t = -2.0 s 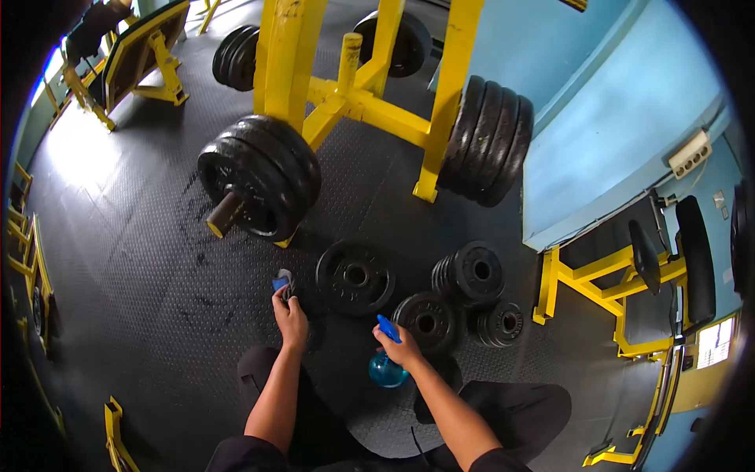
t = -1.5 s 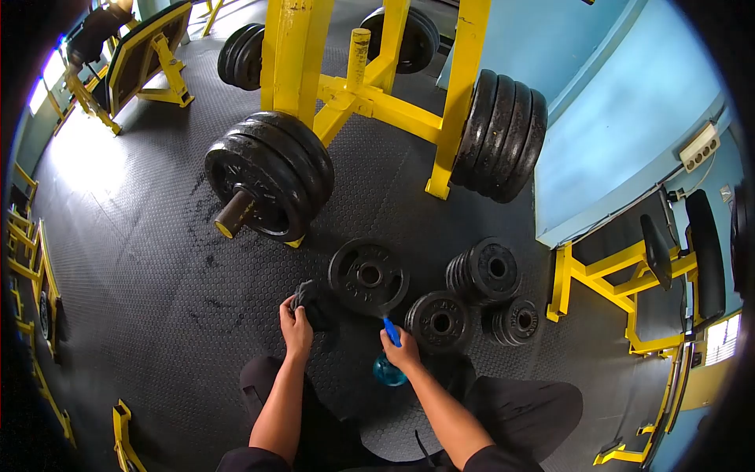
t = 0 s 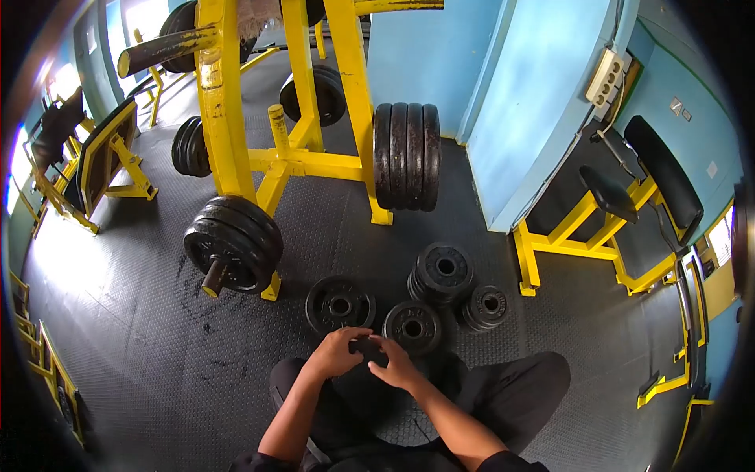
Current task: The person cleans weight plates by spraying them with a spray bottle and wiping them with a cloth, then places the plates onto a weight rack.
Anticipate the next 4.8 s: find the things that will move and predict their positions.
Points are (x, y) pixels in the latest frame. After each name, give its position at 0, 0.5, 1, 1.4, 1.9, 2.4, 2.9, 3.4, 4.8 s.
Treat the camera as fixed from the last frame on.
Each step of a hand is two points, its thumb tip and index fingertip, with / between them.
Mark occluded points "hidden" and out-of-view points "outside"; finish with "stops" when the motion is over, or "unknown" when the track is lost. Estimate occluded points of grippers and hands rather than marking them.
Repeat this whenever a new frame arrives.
blue and grey cloth: (368, 350) (378, 347) (368, 330) (365, 345) (364, 315) (347, 301) (335, 293) (354, 318) (328, 271)
left hand: (358, 354)/(366, 329) (362, 371)/(385, 340) (348, 352)/(363, 340) (337, 356)/(350, 343) (346, 354)/(348, 336) (310, 316)/(304, 310) (300, 314)/(298, 311) (294, 313)/(294, 310) (285, 309)/(288, 308)
right hand: (370, 364)/(375, 342) (386, 341)/(386, 332) (379, 346)/(376, 329) (371, 345)/(380, 337) (362, 324)/(380, 307) (341, 308)/(362, 292) (318, 308)/(323, 286) (351, 343)/(349, 323) (318, 278)/(328, 273)

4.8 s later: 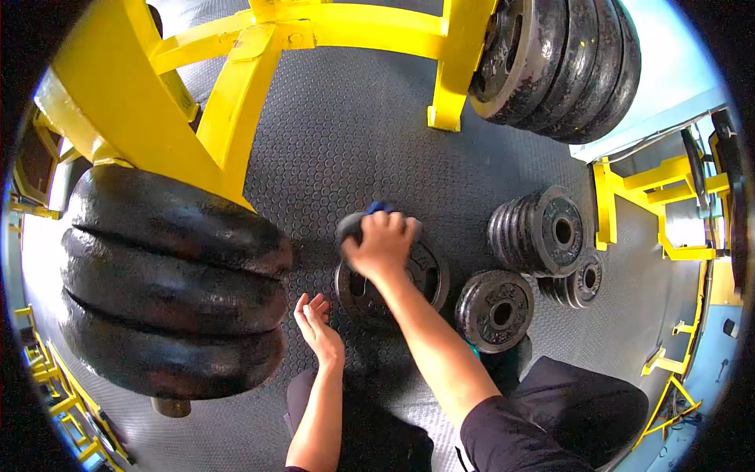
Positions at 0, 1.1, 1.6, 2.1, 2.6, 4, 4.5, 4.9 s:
blue and grey cloth: (373, 227) (484, 253) (649, 318) (645, 358) (610, 350) (308, 317) (396, 361) (350, 322)
large black weight plate with grip slots: (390, 281) (388, 278) (366, 278) (373, 320) (422, 366) (348, 362) (345, 359) (347, 366)
left hand: (305, 307)/(308, 295) (431, 337)/(427, 316) (443, 289)/(428, 277) (438, 329)/(425, 314) (439, 366)/(412, 360) (291, 405)/(318, 362) (297, 394)/(319, 367) (303, 402)/(321, 375)
right hand: (355, 242)/(372, 229) (509, 247)/(485, 241) (684, 299)/(685, 274) (701, 335)/(673, 312) (649, 325)/(632, 336) (302, 343)/(304, 304) (390, 382)/(391, 358) (336, 343)/(339, 310)

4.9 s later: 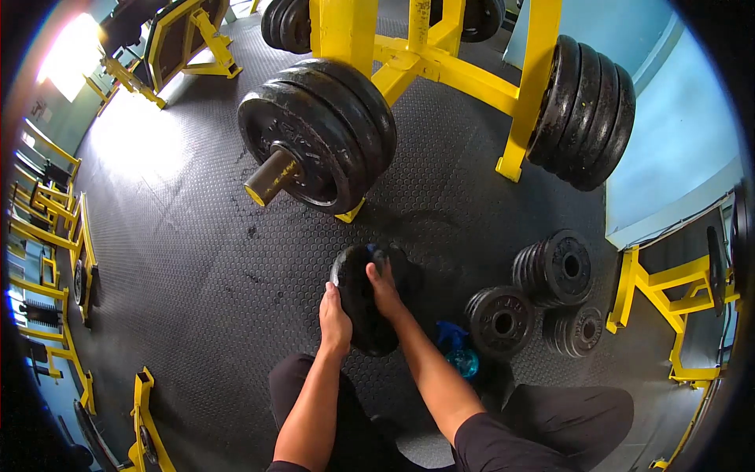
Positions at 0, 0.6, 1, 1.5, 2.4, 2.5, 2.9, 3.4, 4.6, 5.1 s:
blue and grey cloth: (387, 264) (373, 323) (416, 312) (410, 302) (402, 319) stops
large black weight plate with grip slots: (365, 301) (357, 301) (362, 311) (379, 329) (400, 407) (428, 457) hidden hidden hidden hidden
left hand: (326, 285)/(349, 281) (316, 285)/(340, 286) (358, 305)/(348, 299) (397, 348)/(384, 338) (331, 421)/(358, 427) outside unknown
right hand: (372, 266)/(382, 256) (362, 366)/(359, 345) (422, 346)/(434, 327) (406, 332)/(409, 311) (425, 371)/(421, 354) (469, 407)/(463, 385) unknown

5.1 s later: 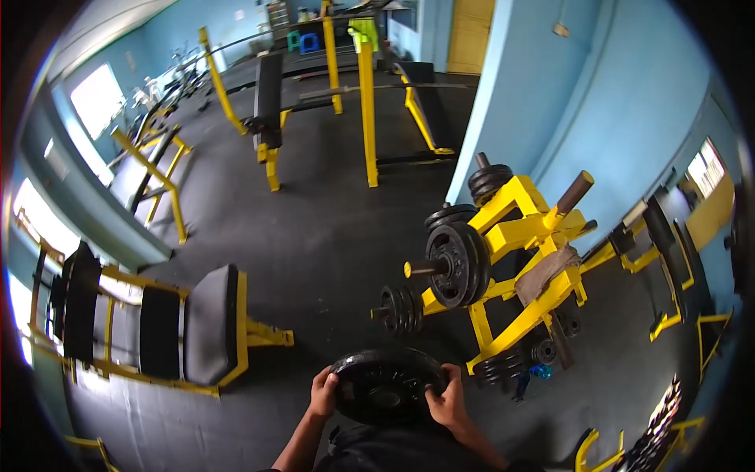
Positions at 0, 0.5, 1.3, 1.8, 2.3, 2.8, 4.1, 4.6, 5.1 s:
large black weight plate with grip slots: (387, 388) (401, 290) (415, 265) (424, 268) (443, 259) (447, 258) (457, 275) stops
left hand: (334, 375)/(345, 375) (365, 258)/(368, 272) (408, 226)/(407, 242) (419, 232)/(423, 239) (444, 220)/(452, 212) (446, 217)/(457, 221) (457, 388)/(450, 382) (553, 407)/(545, 406) (528, 426)/(521, 424)
right hand: (428, 388)/(440, 369) (428, 318)/(447, 303) (412, 302)/(433, 307) (417, 307)/(440, 310) (430, 304)/(470, 312) (435, 302)/(471, 307) outside outside (588, 466)/(584, 467)

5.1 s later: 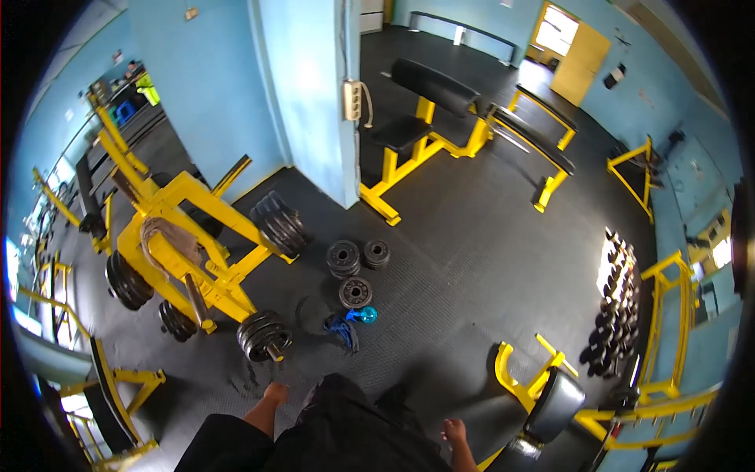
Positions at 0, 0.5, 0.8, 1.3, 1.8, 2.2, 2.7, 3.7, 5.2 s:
blue spray bottle: (366, 315) (366, 315) (366, 315) (366, 315) (366, 315) (362, 317) (365, 317) (395, 310) (386, 282)
blue and grey cloth: (342, 332) (342, 332) (342, 332) (342, 332) (342, 332) (338, 329) (350, 333) (351, 321) (366, 309)
left hand: (291, 392)/(287, 391) (335, 384)/(334, 388) (357, 321)/(355, 325) (385, 311)/(378, 317) (388, 328)/(382, 333) (363, 334)/(355, 336) (363, 329)/(352, 332) (358, 314)/(349, 318) (363, 309)/(361, 309)
right hand: (445, 422)/(443, 423) (471, 343)/(472, 341) (461, 302)/(462, 296) (453, 247)/(450, 244) (402, 261)/(399, 257) (364, 317)/(354, 304) (369, 322)/(364, 309) (379, 304)/(379, 304) (386, 280)/(386, 273)

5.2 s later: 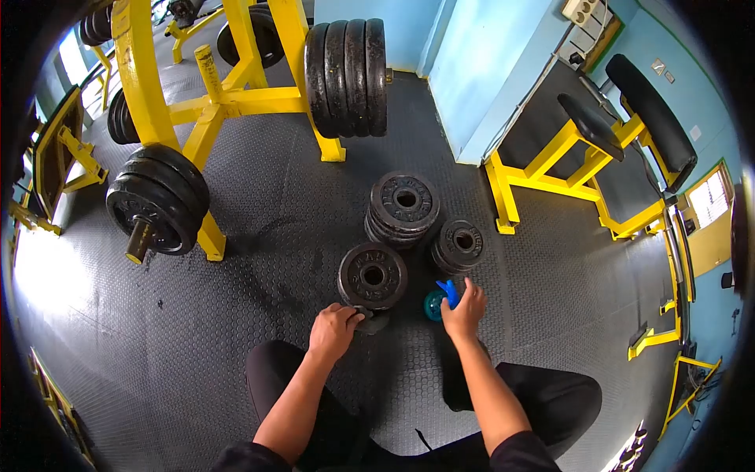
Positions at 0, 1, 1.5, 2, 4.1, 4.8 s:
blue and grey cloth: (367, 319) (371, 276) (368, 265) (360, 280) (438, 279) (417, 283)
small black weight plate with lettering: (373, 275) (373, 275) (373, 275) (373, 275) hidden (362, 322)
left hand: (358, 317)/(355, 314) (333, 287)/(328, 273) (335, 266)/(328, 252) (329, 260)/(319, 245) (387, 288)/(376, 268) (357, 291)/(346, 283)
right hand: (444, 300)/(456, 290) (362, 284)/(394, 261) (350, 309)/(348, 277) (343, 305)/(336, 293) (431, 276)/(422, 272) (428, 312)/(428, 317)

